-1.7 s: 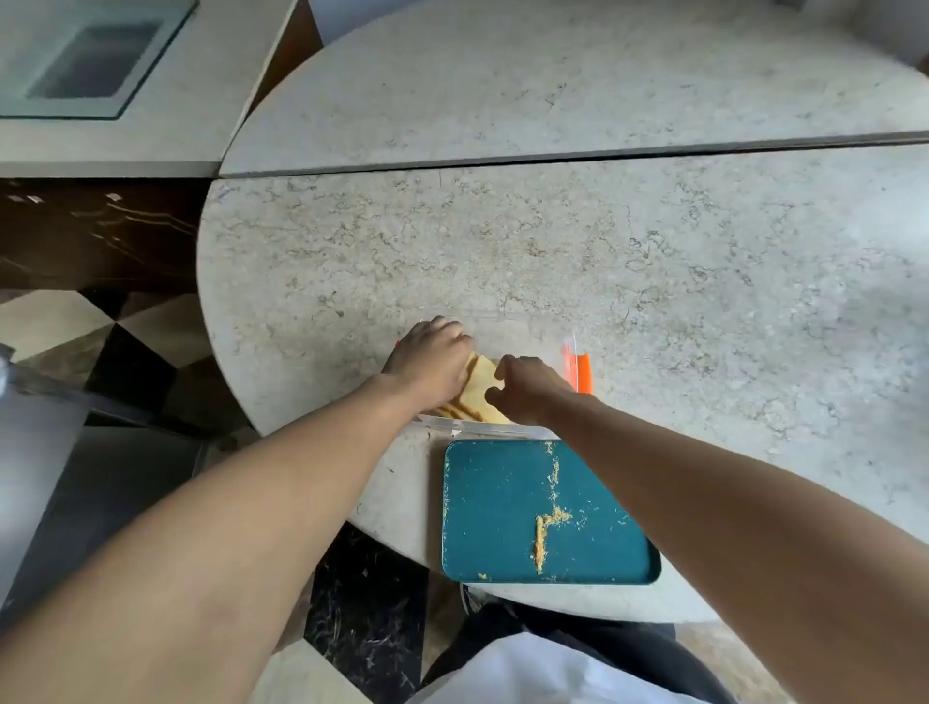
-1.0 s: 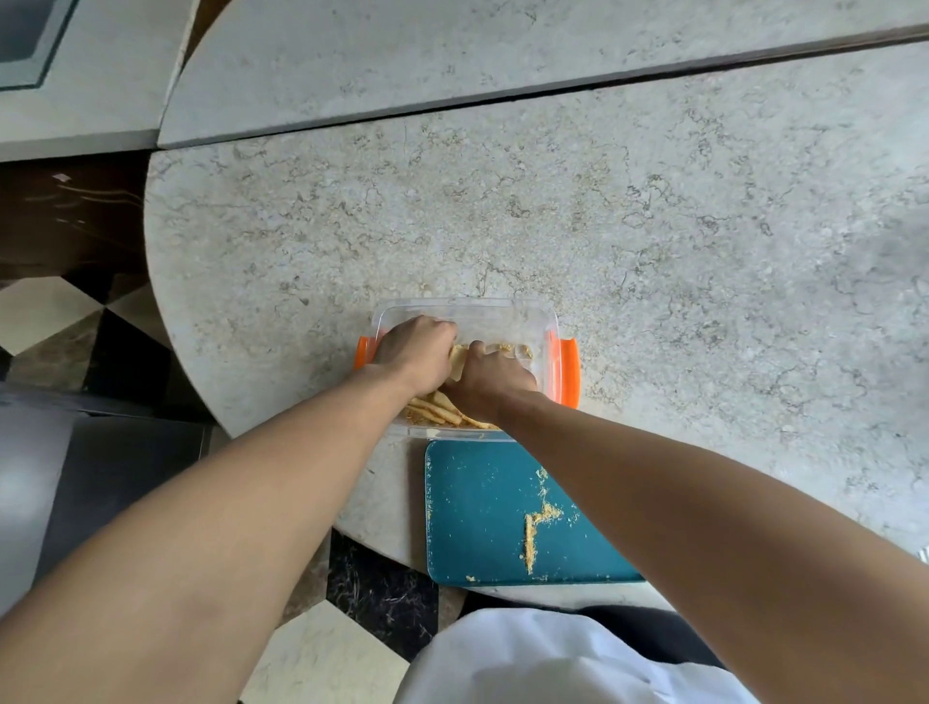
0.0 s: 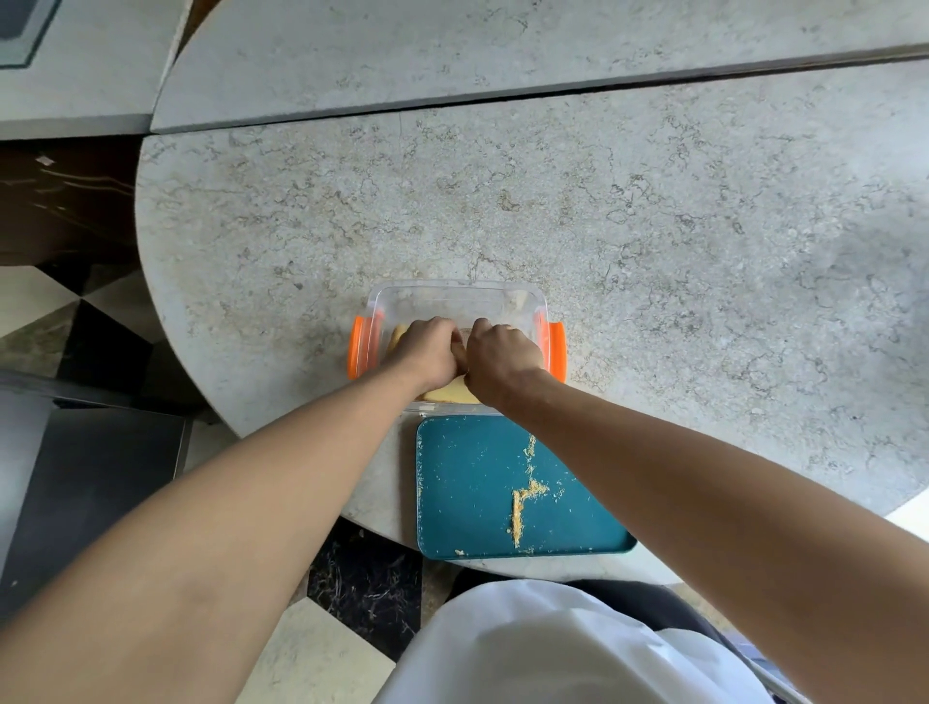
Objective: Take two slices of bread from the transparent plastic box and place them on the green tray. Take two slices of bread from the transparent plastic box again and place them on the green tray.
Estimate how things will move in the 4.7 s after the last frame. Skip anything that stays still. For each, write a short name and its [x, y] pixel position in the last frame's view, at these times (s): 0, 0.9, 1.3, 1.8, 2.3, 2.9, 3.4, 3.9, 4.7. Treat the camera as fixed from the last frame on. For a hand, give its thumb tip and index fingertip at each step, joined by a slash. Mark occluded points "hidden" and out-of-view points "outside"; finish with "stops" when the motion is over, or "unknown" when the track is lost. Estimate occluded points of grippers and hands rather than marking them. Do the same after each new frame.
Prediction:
pale bread slice: [436, 370] [447, 353] [442, 381] [461, 485] [467, 473] [462, 454] stops
pale bread slice: [467, 375] [508, 344] [558, 367] [592, 463] [575, 462] [570, 446] [562, 448] stops
left hand: [456, 360]/[460, 353] [438, 348]/[426, 350] [430, 371]/[433, 361] [443, 480]/[447, 455] [452, 467]/[455, 452] [443, 457]/[435, 438] [426, 431]/[434, 429] [412, 313]/[415, 287] [444, 308]/[427, 311]
right hand: [484, 365]/[491, 332] [523, 346]/[534, 303] [585, 374]/[610, 328] [615, 471]/[615, 446] [594, 467]/[595, 445] [601, 454]/[604, 414] [573, 386]/[566, 366] [414, 358]/[442, 346] [422, 354]/[443, 334]

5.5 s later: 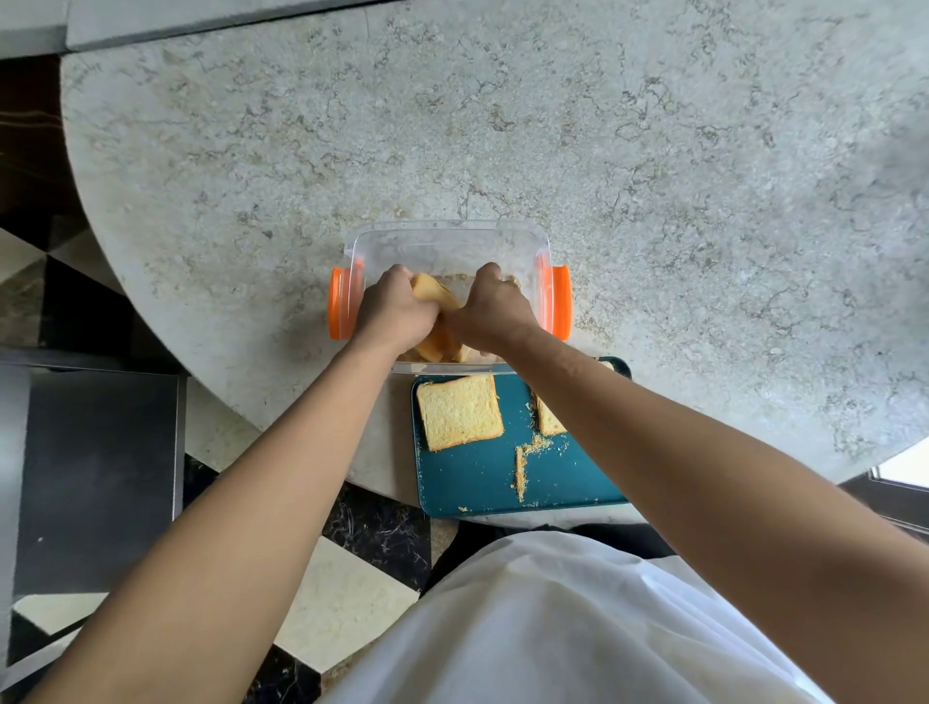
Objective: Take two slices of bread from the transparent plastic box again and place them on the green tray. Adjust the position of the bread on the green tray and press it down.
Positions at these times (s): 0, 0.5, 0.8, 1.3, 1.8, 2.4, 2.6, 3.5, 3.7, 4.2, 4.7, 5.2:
golden-brown bread end slice: [427, 308] [420, 301] [386, 319] [464, 473] [486, 476] [482, 475] [485, 474] [485, 474] [485, 474] [473, 477] [462, 481] [460, 483]
pale bread slice: [459, 331] [475, 300] [493, 313] [573, 437] [573, 463] [580, 466] stops
left hand: [433, 300]/[425, 291] [418, 301]/[414, 282] [386, 311]/[367, 276] [447, 476]/[440, 435] [474, 478]/[465, 458] [442, 450]/[424, 422] [453, 434]/[428, 405] [445, 427]/[421, 399] [452, 447]/[442, 425] [441, 477]/[436, 438] [433, 494]/[434, 457] [451, 489]/[452, 460]
right hand: [443, 312]/[480, 289] [480, 303]/[486, 244] [515, 315]/[523, 248] [591, 433]/[587, 388] [587, 454]/[592, 423] [562, 434]/[559, 403] [505, 431]/[510, 396] [483, 426]/[496, 390] [492, 443]/[501, 419] [501, 452]/[488, 431] [499, 469]/[495, 466] [505, 473]/[507, 459]

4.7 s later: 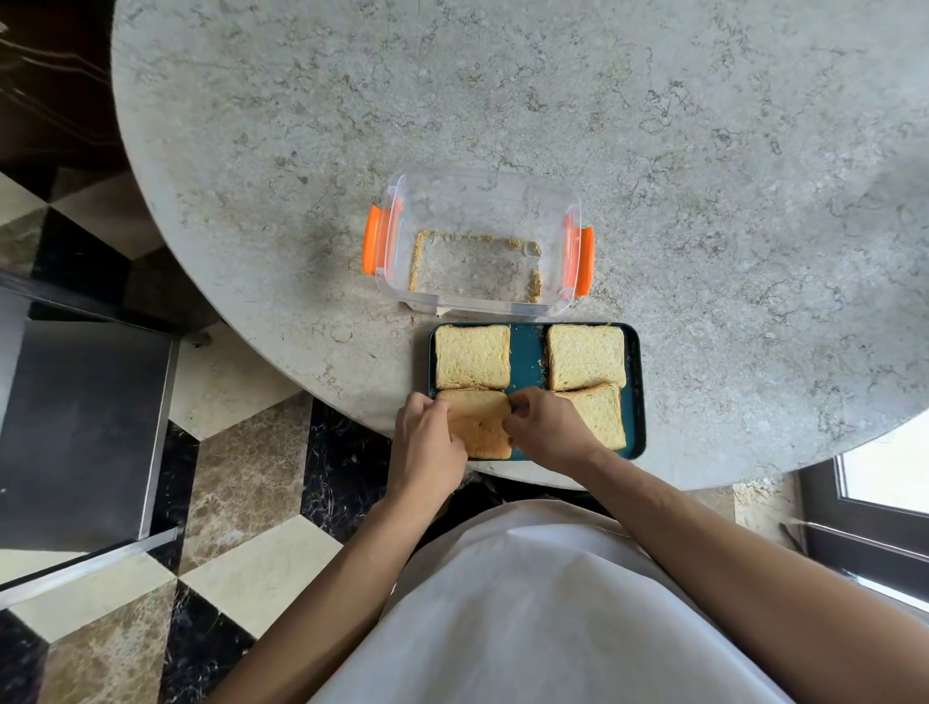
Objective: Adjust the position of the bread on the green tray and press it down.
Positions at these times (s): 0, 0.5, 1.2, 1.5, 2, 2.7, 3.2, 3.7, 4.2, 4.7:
left hand: [445, 433]/[447, 401] [464, 429]/[465, 404] [545, 381]/[544, 350] [549, 388]/[554, 352] [555, 415]/[555, 396] [561, 408]/[557, 389] [504, 388]/[500, 345] [500, 389]/[492, 342] [486, 395]/[472, 354] [495, 360]/[496, 339]
right hand: [511, 414]/[505, 415] [518, 416]/[518, 409] [621, 387]/[622, 364] [630, 390]/[624, 369] [638, 398]/[627, 393] [639, 411]/[631, 388] [570, 382]/[579, 338] [566, 392]/[580, 342] [573, 399]/[577, 350] [584, 374]/[585, 345]

